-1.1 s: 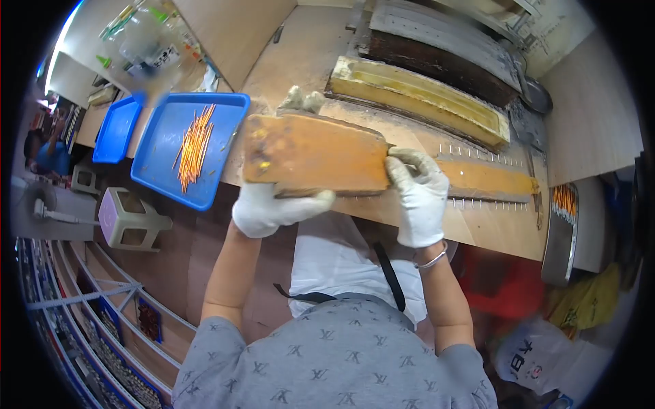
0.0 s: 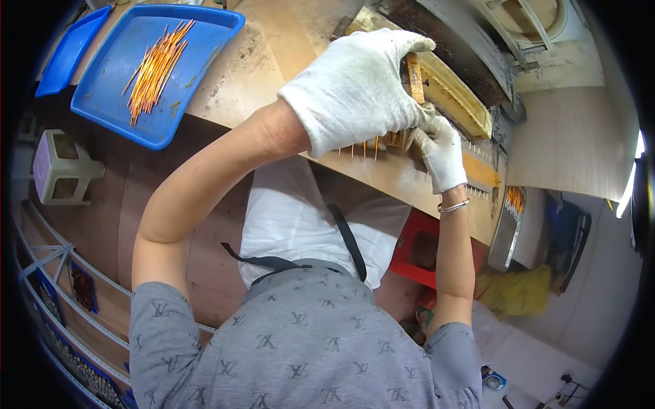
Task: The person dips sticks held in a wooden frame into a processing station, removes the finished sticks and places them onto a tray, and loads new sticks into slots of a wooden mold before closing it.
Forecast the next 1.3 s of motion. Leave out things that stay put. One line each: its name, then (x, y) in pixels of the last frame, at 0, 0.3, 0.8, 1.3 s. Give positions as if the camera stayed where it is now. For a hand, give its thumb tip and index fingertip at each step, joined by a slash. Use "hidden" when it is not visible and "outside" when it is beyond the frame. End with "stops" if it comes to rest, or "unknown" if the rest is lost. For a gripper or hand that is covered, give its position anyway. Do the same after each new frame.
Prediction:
brown wooden mold lid: (414, 80) (364, 103) (335, 111) (335, 116)
left hand: (422, 103)/(423, 47) (339, 105)/(357, 49) (284, 124)/(296, 69) (296, 103)/(283, 75)
right hand: (412, 131)/(413, 130) (408, 130)/(412, 131) (395, 128)/(403, 129) (386, 126)/(392, 117)

